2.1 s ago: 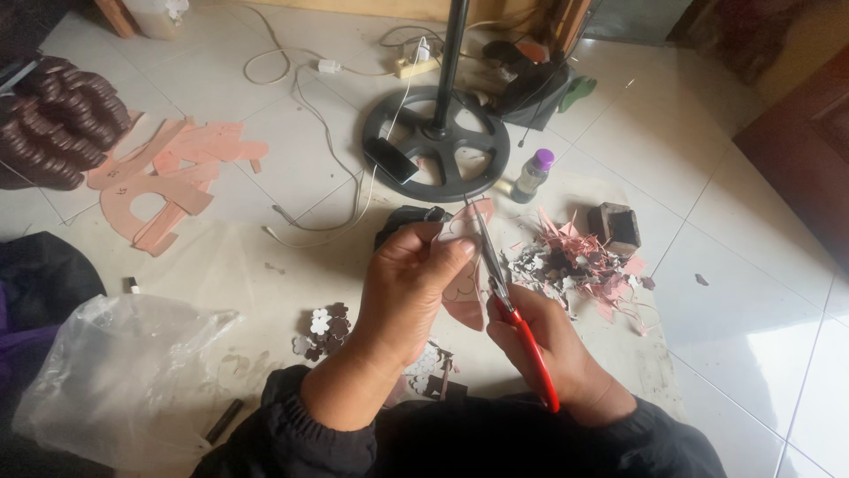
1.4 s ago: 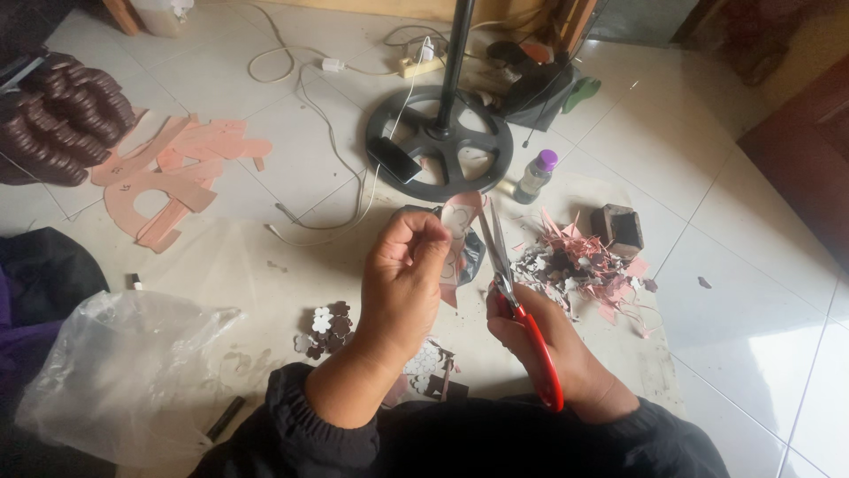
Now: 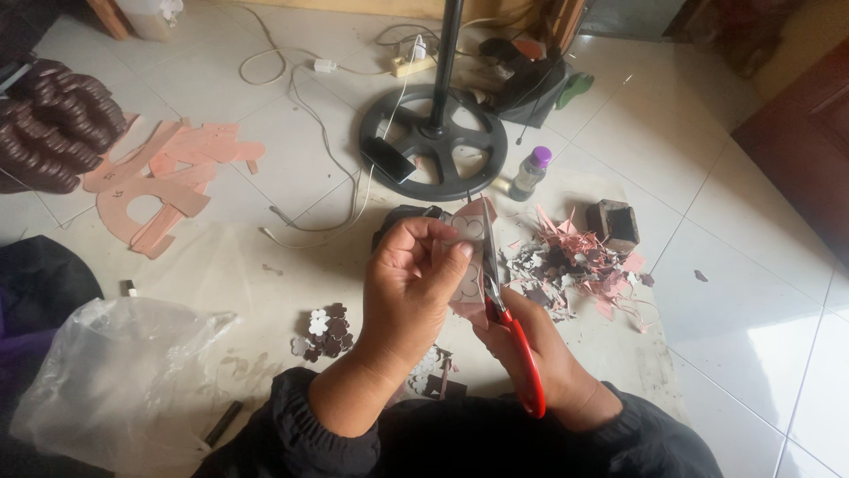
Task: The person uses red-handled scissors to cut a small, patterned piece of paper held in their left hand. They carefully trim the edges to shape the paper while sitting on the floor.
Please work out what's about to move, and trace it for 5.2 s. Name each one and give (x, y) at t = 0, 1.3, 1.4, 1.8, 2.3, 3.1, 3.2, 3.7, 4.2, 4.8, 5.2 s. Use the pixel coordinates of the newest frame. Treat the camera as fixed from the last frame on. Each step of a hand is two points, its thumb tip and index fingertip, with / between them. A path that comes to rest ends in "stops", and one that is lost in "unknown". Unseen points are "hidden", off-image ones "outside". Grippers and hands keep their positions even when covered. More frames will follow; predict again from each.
red-handled scissors: (499, 308) (436, 303) (435, 302) (430, 302) (421, 302) (419, 296) (421, 296) (411, 296) (400, 306) (380, 335) (343, 334)
flower-patterned pink paper piece: (468, 258) (390, 273) (385, 273) (373, 269) (361, 269) (350, 264) (350, 263) (343, 267) (331, 277) (303, 301) (305, 312)
left hand: (467, 248)/(459, 237) (387, 257)/(374, 243) (385, 255)/(370, 239) (373, 251)/(356, 233) (363, 250)/(343, 229) (353, 244)/(333, 214) (353, 244)/(333, 212) (346, 239)/(332, 215) (329, 246)/(339, 239) (303, 273)/(321, 276) (291, 275)/(306, 278)
right hand: (480, 327)/(478, 325) (422, 325)/(431, 321) (420, 325)/(429, 321) (415, 324)/(428, 321) (404, 326)/(417, 322) (403, 322)/(418, 312) (406, 321)/(422, 312) (390, 331)/(404, 317) (377, 337)/(388, 323) (353, 371)/(368, 349) (305, 358)/(309, 315)

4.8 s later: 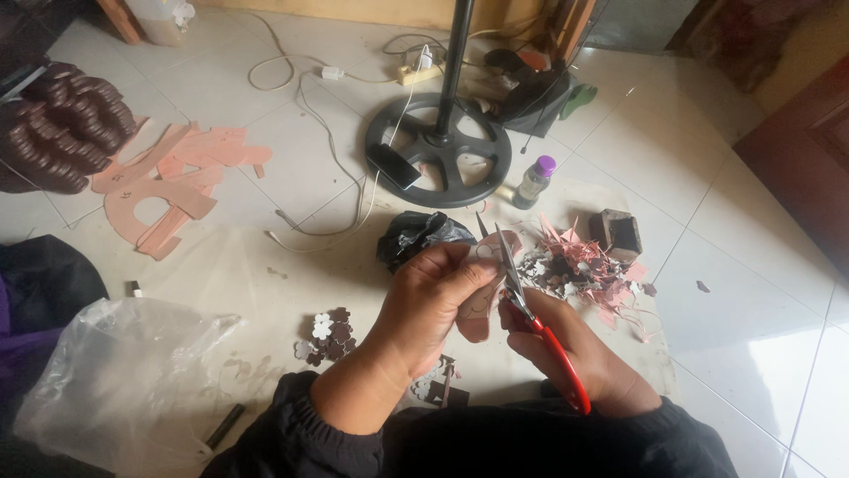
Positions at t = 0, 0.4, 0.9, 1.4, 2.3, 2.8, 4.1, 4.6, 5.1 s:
red-handled scissors: (529, 316) (509, 313) (503, 331) (480, 334) (470, 349) (459, 329) (458, 322) (456, 333) (458, 343)
flower-patterned pink paper piece: (483, 285) (480, 295) (478, 290) (457, 288) (431, 301) (418, 305) (404, 294) (400, 317) (408, 328)
left hand: (487, 263)/(494, 266) (470, 266)/(476, 269) (453, 268)/(462, 255) (433, 268)/(442, 255) (409, 257)/(422, 260) (397, 265)/(409, 259) (397, 274)/(410, 267) (400, 286)/(419, 279) (405, 294)/(422, 290)
right hand: (514, 343)/(512, 328) (495, 329)/(463, 301) (478, 336)/(465, 304) (446, 332)/(447, 309) (437, 343)/(431, 297) (425, 344)/(421, 309) (448, 344)/(458, 338) (444, 361)/(453, 357) (443, 370)/(450, 364)

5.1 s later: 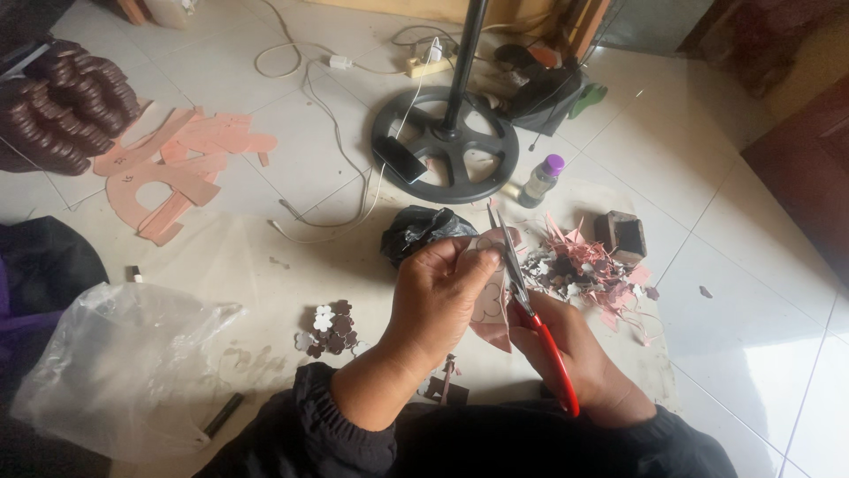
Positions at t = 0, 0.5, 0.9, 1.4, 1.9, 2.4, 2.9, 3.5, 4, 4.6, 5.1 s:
red-handled scissors: (529, 311) (557, 326) (561, 326) (570, 315) (552, 323) (563, 319) (568, 320) stops
flower-patterned pink paper piece: (492, 289) (511, 303) (508, 305) (547, 244) (523, 250) (533, 249) (529, 249) (528, 254) (518, 254) (512, 248) (513, 247)
left hand: (492, 255)/(505, 253) (520, 275)/(528, 277) (526, 275)/(531, 272) (574, 302)/(549, 252) (538, 262)/(538, 244) (555, 268)/(550, 241) (551, 265)/(542, 247) (548, 271)/(534, 247) (539, 270)/(530, 244) (534, 269)/(532, 239) (532, 267)/(534, 243)
right hand: (516, 336)/(520, 332) (547, 347)/(554, 346) (552, 346)/(560, 346) (555, 329)/(557, 332) (538, 341)/(542, 342) (546, 338)/(547, 340) (554, 341)/(556, 343) (561, 347)/(566, 345) stops

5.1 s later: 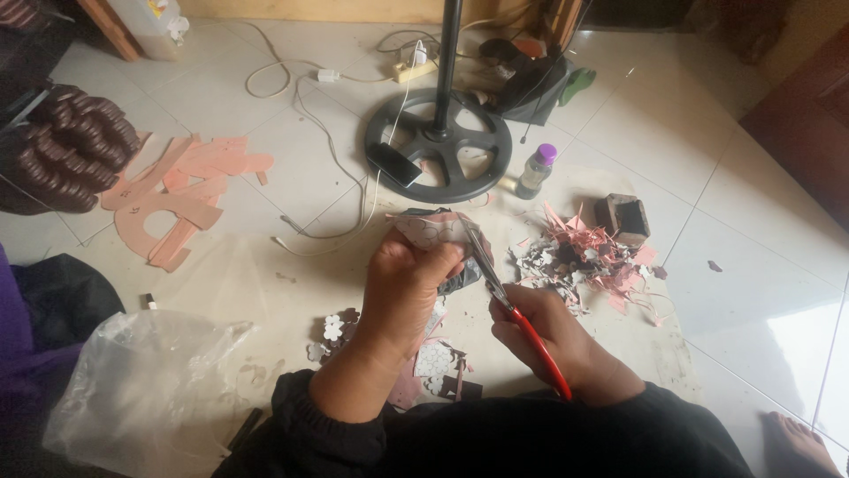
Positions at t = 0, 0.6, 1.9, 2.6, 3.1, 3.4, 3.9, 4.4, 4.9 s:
red-handled scissors: (509, 307) (499, 307) (480, 342) (478, 329) (479, 317) (482, 313) (526, 289) (508, 292) (499, 292)
flower-patterned pink paper piece: (436, 230) (435, 231) (406, 225) (408, 227) (412, 230) (421, 229) (458, 252) (443, 249) (442, 248)
left hand: (455, 248)/(459, 224) (457, 245)/(459, 225) (423, 233)/(415, 212) (423, 236)/(420, 214) (424, 239)/(423, 219) (432, 239)/(432, 220) (467, 265)/(467, 245) (453, 260)/(453, 246) (454, 257)/(454, 243)
right hand: (498, 330)/(511, 329) (491, 329)/(497, 334) (469, 351)/(478, 386) (469, 320)/(460, 370) (470, 308)/(455, 356) (474, 303)/(458, 349) (497, 301)/(490, 316) (480, 297)/(471, 319) (473, 300)/(464, 323)

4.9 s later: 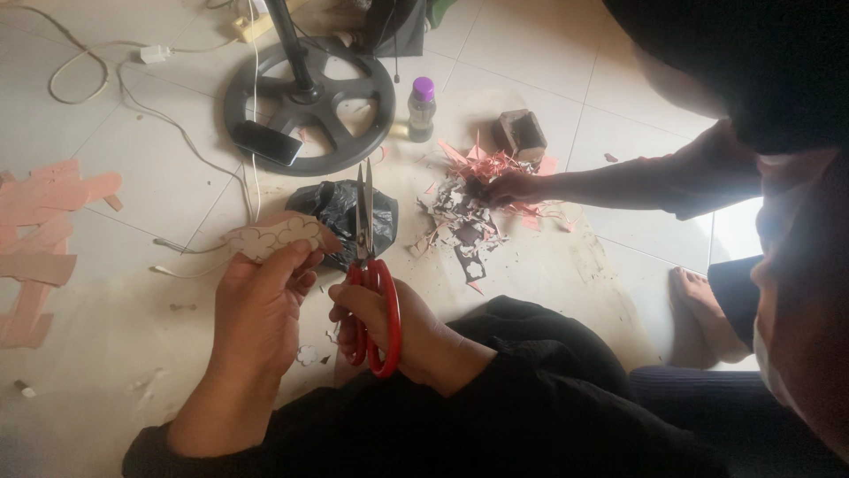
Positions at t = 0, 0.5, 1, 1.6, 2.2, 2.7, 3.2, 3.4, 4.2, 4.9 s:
red-handled scissors: (367, 268) (368, 267) (368, 267) (371, 263) (370, 265) (369, 266) (372, 265) (367, 268) (382, 252) (410, 228)
flower-patterned pink paper piece: (279, 239) (278, 235) (278, 232) (281, 224) (276, 221) (280, 224) (281, 226) (284, 225) (288, 226) (318, 251)
left hand: (297, 245)/(295, 228) (296, 244)/(293, 223) (296, 241)/(294, 221) (301, 231)/(303, 212) (296, 228)/(296, 209) (300, 230)/(299, 213) (297, 233)/(294, 217) (300, 233)/(297, 216) (307, 237)/(303, 215) (335, 265)/(353, 247)
right hand: (336, 289)/(338, 317) (340, 288)/(341, 314) (340, 289)/(344, 315) (344, 286)/(349, 311) (344, 287)/(351, 311) (344, 286)/(351, 310) (346, 288)/(352, 310) (343, 290)/(349, 312) (354, 268)/(356, 292) (370, 285)/(376, 287)

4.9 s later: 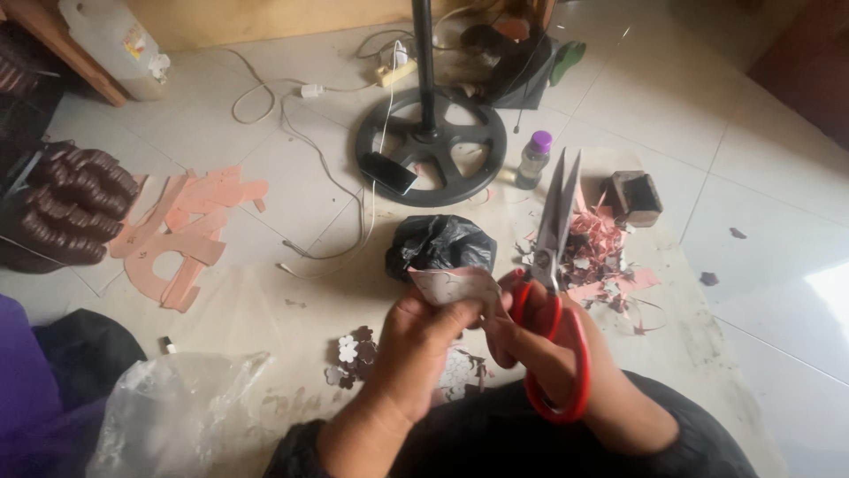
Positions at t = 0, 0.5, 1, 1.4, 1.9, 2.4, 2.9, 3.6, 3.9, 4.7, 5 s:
red-handled scissors: (547, 281) (610, 255) (527, 273) (545, 266) (531, 268) (536, 275) (529, 284) (485, 327) (484, 326) (499, 332) (505, 340)
flower-patterned pink paper piece: (456, 288) (365, 285) (440, 271) (448, 280) (437, 286) (492, 294) (470, 304) (392, 261) (408, 258) (456, 301) (461, 311)
left hand: (475, 305)/(491, 291) (382, 299)/(393, 287) (457, 290)/(462, 274) (469, 292)/(476, 277) (463, 295)/(468, 276) (418, 284)/(424, 241) (467, 306)/(468, 309) (390, 257)/(386, 252) (402, 261)/(396, 256) (452, 300)/(449, 294) (456, 306)/(451, 305)
right hand: (499, 330)/(502, 332) (590, 274)/(573, 274) (483, 307)/(492, 308) (496, 300)/(500, 294) (489, 302)/(498, 289) (510, 313)/(507, 302) (505, 312)/(506, 303) (476, 354)/(480, 368) (477, 352)/(490, 377) (500, 380)/(478, 378) (502, 394)/(469, 354)

